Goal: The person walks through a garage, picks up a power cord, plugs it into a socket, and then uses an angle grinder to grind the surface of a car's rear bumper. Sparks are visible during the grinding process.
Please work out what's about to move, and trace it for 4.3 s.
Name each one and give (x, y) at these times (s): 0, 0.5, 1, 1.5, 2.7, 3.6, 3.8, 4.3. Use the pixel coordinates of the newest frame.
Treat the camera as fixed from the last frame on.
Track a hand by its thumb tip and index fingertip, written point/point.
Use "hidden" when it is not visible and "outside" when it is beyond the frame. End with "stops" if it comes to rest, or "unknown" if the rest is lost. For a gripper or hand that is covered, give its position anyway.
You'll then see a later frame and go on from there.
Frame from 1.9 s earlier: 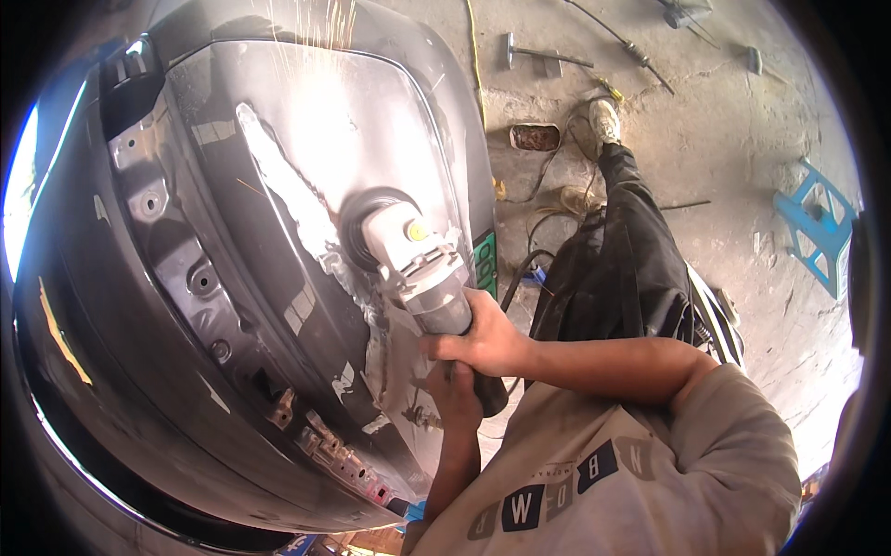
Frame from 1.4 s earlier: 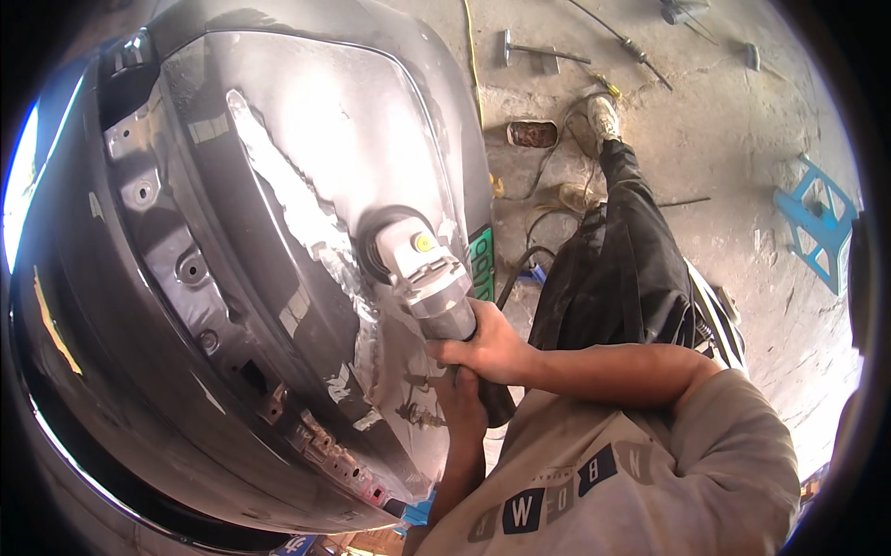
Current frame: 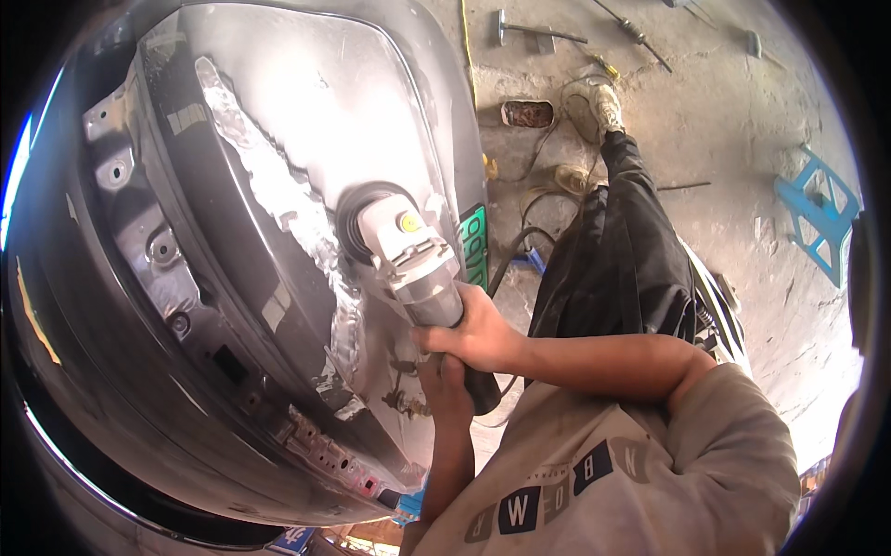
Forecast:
grey and black angle grinder: (420, 281) (427, 277) (421, 280) (429, 295) (422, 314) (427, 291) (414, 270) (420, 274)
left hand: (452, 354)/(460, 335) (442, 344)/(454, 330) (448, 352)/(454, 336) (451, 358)/(459, 349) (454, 377)/(466, 367) (445, 356)/(456, 342) (441, 348)/(447, 330) (438, 343)/(447, 328)
right hand: (423, 335)/(422, 311) (421, 326)/(422, 305) (423, 332)/(423, 308) (424, 345)/(425, 320) (427, 368)/(425, 335) (425, 338)/(424, 310) (415, 329)/(412, 301) (416, 322)/(415, 295)

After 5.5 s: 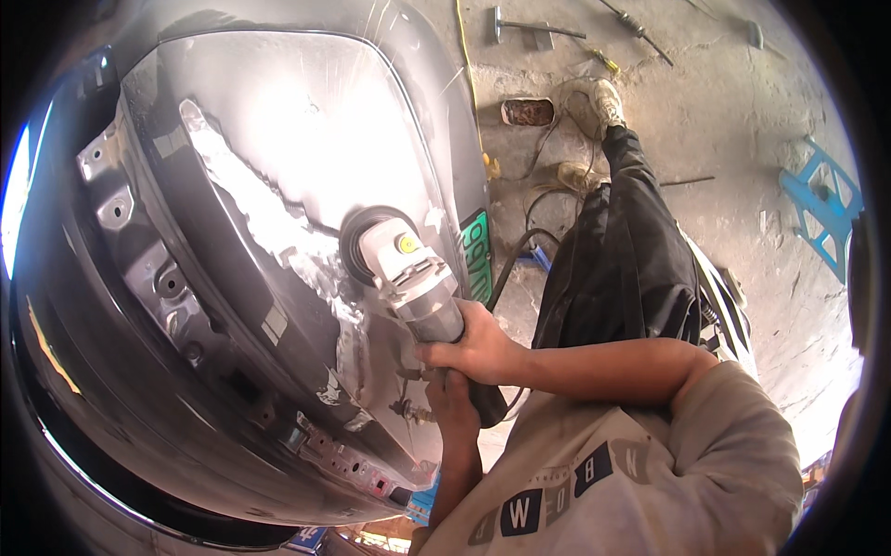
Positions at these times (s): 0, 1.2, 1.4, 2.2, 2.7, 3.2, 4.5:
grey and black angle grinder: (423, 297) (446, 321) (437, 319) (448, 336) (449, 328) (499, 292) (439, 237)
left hand: (450, 367)/(464, 356) (462, 377)/(481, 375) (459, 380)/(477, 372) (464, 390)/(482, 382) (475, 383)/(494, 375) (542, 341)/(564, 319) (495, 219)/(476, 202)
right hand: (424, 350)/(424, 328) (442, 364)/(443, 349) (438, 367)/(437, 348) (444, 380)/(445, 365) (451, 374)/(451, 356) (511, 343)/(508, 318) (496, 252)/(455, 244)

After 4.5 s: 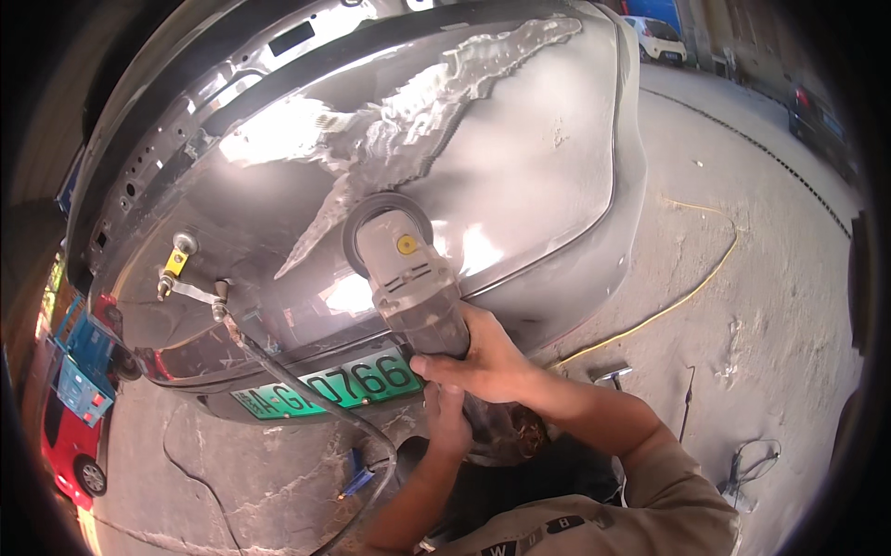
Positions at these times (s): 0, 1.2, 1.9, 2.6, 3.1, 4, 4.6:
grey and black angle grinder: (420, 303) (394, 291) (392, 296) (398, 279) (385, 301) (374, 308) (366, 312)
left hand: (448, 378)/(456, 359) (428, 366)/(443, 356) (424, 373)/(433, 353) (420, 362)/(437, 351) (423, 361)/(437, 347) (423, 376)/(432, 362) (405, 384)/(419, 370)
right hand: (420, 369)/(417, 318) (386, 360)/(384, 316) (378, 366)/(377, 322) (384, 355)/(381, 318) (385, 361)/(379, 316) (376, 372)/(371, 330) (355, 381)/(358, 341)

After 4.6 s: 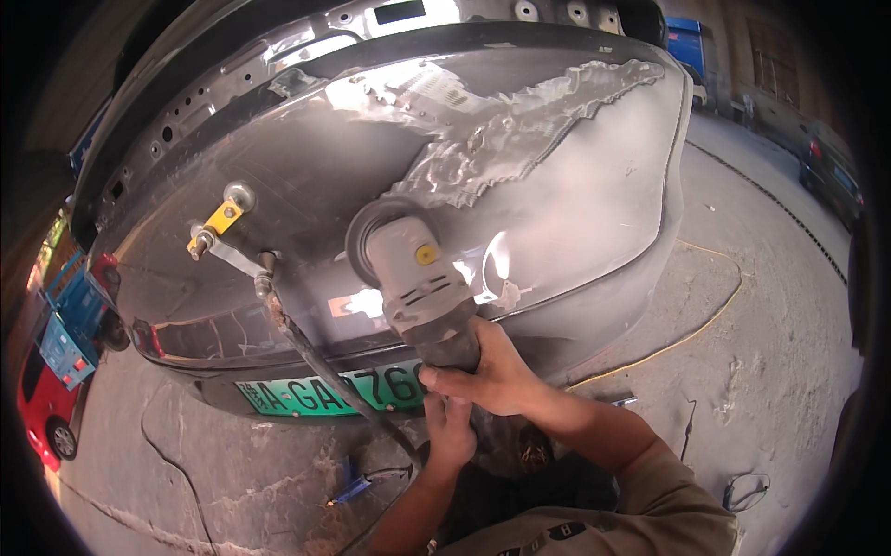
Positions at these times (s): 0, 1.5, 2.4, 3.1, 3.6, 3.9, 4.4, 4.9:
grey and black angle grinder: (432, 310) (399, 324) (389, 328) (377, 327) (389, 322) (404, 321) (407, 339) (379, 346)
left hand: (461, 391)/(470, 377) (429, 401)/(461, 396) (424, 401)/(444, 379) (419, 396)/(445, 382) (418, 396)/(454, 390) (431, 403)/(456, 390) (436, 405)/(451, 384) (420, 412)/(435, 385)
right hand: (426, 382)/(425, 340) (399, 395)/(404, 358) (395, 396)/(390, 348) (392, 392)/(386, 343) (394, 391)/(390, 342) (409, 394)/(408, 351) (420, 398)/(415, 354) (395, 406)/(392, 367)

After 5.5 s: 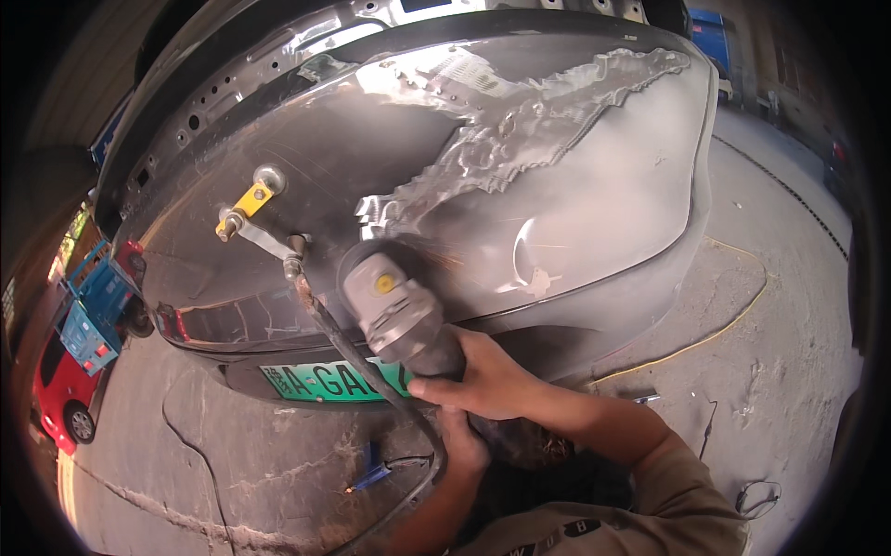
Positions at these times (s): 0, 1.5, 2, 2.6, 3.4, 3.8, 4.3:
grey and black angle grinder: (408, 325) (477, 308) (506, 293) (516, 290) (547, 266) (559, 256) (555, 251)
left hand: (441, 395)/(472, 373) (501, 383)/(503, 369) (522, 374)/(523, 363) (529, 368)/(529, 356) (540, 359)/(541, 353) (554, 348)/(550, 338) (556, 328)/(555, 326)
right hand: (420, 387)/(420, 344) (490, 362)/(487, 324) (513, 354)/(506, 319) (527, 343)/(525, 305) (549, 329)/(542, 300) (567, 316)/(561, 285) (575, 305)/(568, 267)

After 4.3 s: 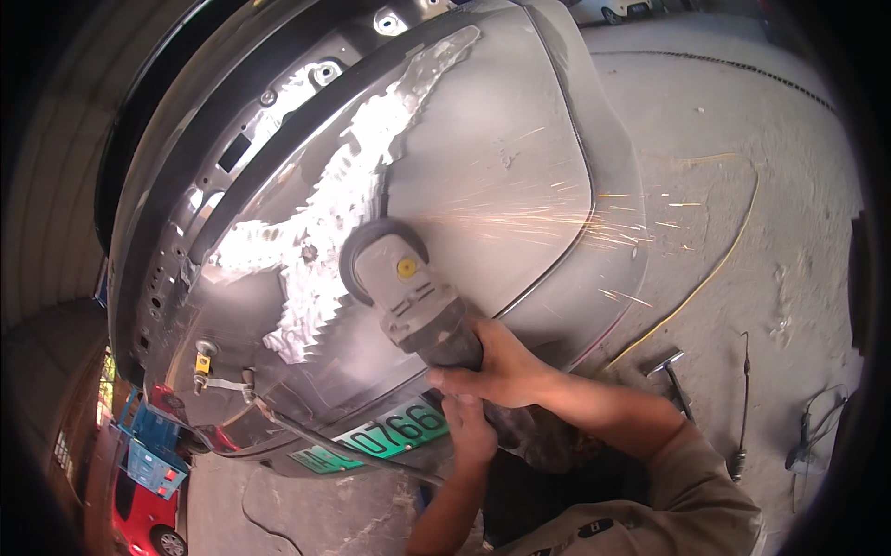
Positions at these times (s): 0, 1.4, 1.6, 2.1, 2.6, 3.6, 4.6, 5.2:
grey and black angle grinder: (426, 317) (437, 237) (424, 269) (455, 203) (453, 207) (484, 152) (478, 145) (457, 192)
left hand: (456, 383)/(477, 370) (457, 330)/(481, 314) (458, 334)/(459, 308) (472, 304)/(475, 282) (487, 286)/(480, 264) (509, 234)/(525, 239) (513, 223)/(523, 228) (488, 279)/(495, 265)
right hand: (434, 374)/(431, 334) (453, 306)/(441, 278) (456, 317)/(442, 282) (481, 265)/(461, 245) (494, 249)/(470, 228) (520, 196)/(500, 196) (514, 191)/(494, 187) (497, 244)/(478, 235)

